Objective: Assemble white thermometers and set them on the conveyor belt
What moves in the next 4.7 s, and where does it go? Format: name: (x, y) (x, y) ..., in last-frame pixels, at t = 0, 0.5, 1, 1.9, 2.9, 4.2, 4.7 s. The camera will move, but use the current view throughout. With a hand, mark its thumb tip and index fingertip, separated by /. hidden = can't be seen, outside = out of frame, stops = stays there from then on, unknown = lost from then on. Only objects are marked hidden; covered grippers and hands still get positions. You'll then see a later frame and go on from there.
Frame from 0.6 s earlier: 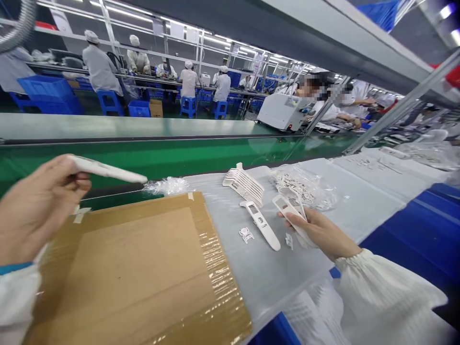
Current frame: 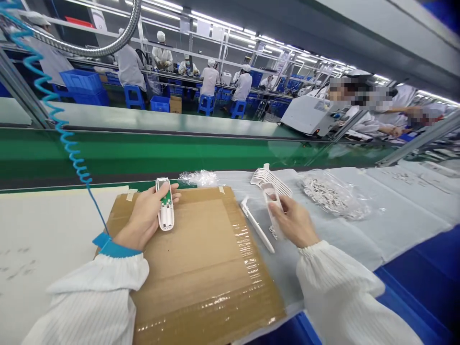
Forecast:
white thermometer body with circuit board: (165, 204) (163, 202) (196, 200) (208, 203) (189, 196) (181, 201) (182, 201)
white thermometer front cover: (273, 205) (222, 235) (222, 235) (221, 257) (247, 226) (270, 218) (270, 218)
white thermometer front cover: (292, 224) (292, 224) (292, 224) (292, 224) (292, 224) (296, 229) (304, 227)
small white button piece: (276, 233) (276, 233) (276, 233) (219, 243) hidden hidden hidden
left hand: (172, 184)/(175, 185) (169, 182)/(172, 185) (208, 215)/(195, 189) (208, 216)/(207, 193) (206, 203)/(197, 202) (199, 199)/(188, 205) (199, 199)/(188, 206)
right hand: (269, 201)/(268, 201) (248, 221)/(245, 215) (296, 232)/(292, 230) (214, 250)/(211, 245) (240, 224)/(239, 217) (293, 222)/(287, 220) (326, 213)/(326, 216)

